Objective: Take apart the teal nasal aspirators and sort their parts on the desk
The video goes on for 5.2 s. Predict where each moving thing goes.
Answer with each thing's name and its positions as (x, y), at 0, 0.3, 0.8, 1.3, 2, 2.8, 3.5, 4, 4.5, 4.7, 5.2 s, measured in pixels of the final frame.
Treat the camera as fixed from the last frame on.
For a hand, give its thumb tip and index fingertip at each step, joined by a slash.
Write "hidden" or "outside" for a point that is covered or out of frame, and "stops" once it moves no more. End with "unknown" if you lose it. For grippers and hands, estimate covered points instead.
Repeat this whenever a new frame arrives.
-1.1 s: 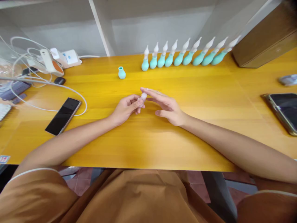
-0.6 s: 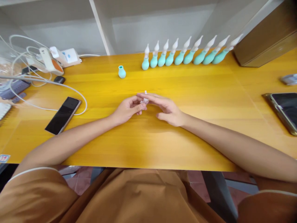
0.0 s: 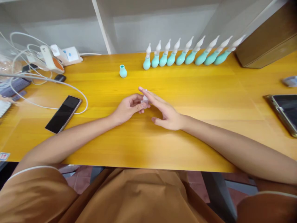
right hand: (150, 120)/(142, 92) (148, 122)/(143, 92) (149, 123)/(141, 94) (150, 121)/(146, 95) (151, 120)/(144, 95) (153, 116)/(143, 96) (153, 118)/(141, 97) (150, 119)/(143, 92) (149, 121)/(140, 98) stops

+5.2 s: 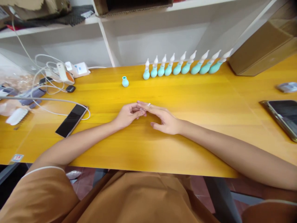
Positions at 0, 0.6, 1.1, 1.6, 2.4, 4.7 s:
teal aspirator bulb: (125, 82) (125, 82) (121, 74) (110, 65) (138, 93) (130, 92)
left hand: (148, 112)/(146, 110) (122, 86)/(124, 81) (119, 71)/(122, 69) (115, 59)/(108, 54) (141, 90)/(135, 90) (135, 91)/(133, 88)
right hand: (149, 125)/(139, 106) (153, 111)/(146, 96) (153, 112)/(144, 97) (152, 112)/(144, 96) (151, 117)/(141, 100) unknown

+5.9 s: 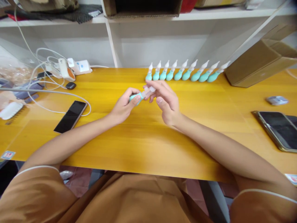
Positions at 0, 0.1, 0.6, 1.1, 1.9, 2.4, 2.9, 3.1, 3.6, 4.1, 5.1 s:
teal aspirator bulb: (135, 98) (134, 98) (134, 98) (136, 100) (136, 101) (135, 102) (135, 102) (132, 97) (129, 93) (126, 91) (134, 104)
white pointed nozzle tip: (152, 90) (152, 91) (152, 93) (153, 95) (153, 97) (152, 97) (152, 97) (150, 88) (138, 73) (126, 65) (138, 88)
clear plastic connector tube: (146, 93) (146, 94) (145, 94) (146, 97) (146, 98) (145, 98) (146, 98) (143, 91) (134, 81) (126, 75) (136, 95)
left hand: (143, 96)/(139, 97) (143, 97)/(140, 97) (142, 98)/(138, 94) (144, 102)/(140, 97) (144, 104)/(139, 97) (145, 104)/(138, 99) (146, 105)/(138, 97) (142, 97)/(137, 92) (129, 85)/(132, 84) (122, 75)/(125, 84) (136, 94)/(134, 100)
right hand: (159, 100)/(145, 83) (157, 104)/(146, 83) (148, 117)/(144, 86) (151, 113)/(145, 89) (149, 117)/(146, 90) (148, 119)/(144, 91) (150, 117)/(145, 86) (161, 99)/(146, 82) (134, 113)/(129, 121) (148, 95)/(155, 105) unknown

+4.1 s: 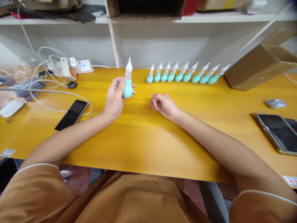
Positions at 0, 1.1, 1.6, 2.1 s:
teal aspirator bulb: (128, 90) (136, 104) (136, 104) (138, 107)
white pointed nozzle tip: (129, 65) (140, 89) (140, 89) (142, 93)
clear plastic connector tube: (129, 76) (138, 95) (138, 95) (140, 99)
left hand: (125, 75)/(127, 84) (138, 94)/(135, 100) (139, 94)/(135, 100) (144, 104)/(136, 101)

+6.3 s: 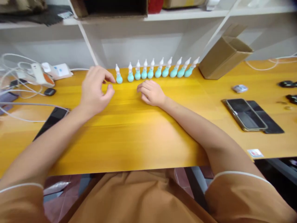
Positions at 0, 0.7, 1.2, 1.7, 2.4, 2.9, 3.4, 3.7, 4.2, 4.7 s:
teal aspirator bulb: (119, 79) (117, 100) (124, 117) (124, 118) (125, 119) (126, 120) (126, 116) (121, 113) (119, 111) (121, 114)
white pointed nozzle tip: (117, 68) (123, 91) (131, 109) hidden hidden hidden (130, 114) stops
clear plastic connector tube: (118, 73) (121, 96) (128, 113) (130, 113) (133, 122) (130, 119) (129, 115) (127, 108) (123, 107) (125, 110)
left hand: (113, 85)/(112, 80) (120, 102)/(120, 103) (128, 117)/(131, 110) (129, 118)/(131, 114) (130, 122)/(132, 120) (127, 121)/(129, 117) (125, 118)/(127, 116) (124, 113)/(124, 108) (121, 111)/(122, 109) (122, 115)/(124, 111)
right hand: (139, 95)/(136, 95) (132, 104)/(125, 101) (124, 119)/(115, 104) (128, 107)/(119, 112) (125, 112)/(116, 113) (126, 106)/(121, 110) (131, 100)/(127, 107) (139, 96)/(133, 107) (130, 114)/(122, 109) (132, 112)/(124, 111)

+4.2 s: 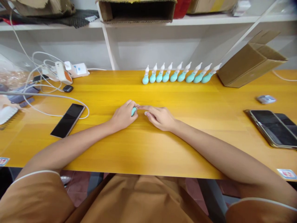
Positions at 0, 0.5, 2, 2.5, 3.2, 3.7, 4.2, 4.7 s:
teal aspirator bulb: (133, 111) (135, 114) (141, 131) (142, 131) (140, 131) (141, 123) (140, 118) (129, 102)
clear plastic connector tube: (137, 107) (140, 111) (148, 131) (148, 130) (147, 130) (148, 125) (150, 118) hidden
left hand: (135, 111)/(136, 109) (136, 115)/(138, 112) (144, 135)/(146, 129) (142, 134)/(145, 129) (142, 134)/(143, 130) (144, 128)/(146, 119) (146, 123)/(141, 112) (132, 104)/(132, 101)
right hand: (146, 115)/(137, 109) (148, 113)/(139, 112) (142, 140)/(135, 118) (141, 138)/(135, 118) (141, 139)/(135, 118) (143, 118)/(138, 113) (145, 104)/(138, 107) (142, 98)/(143, 96)

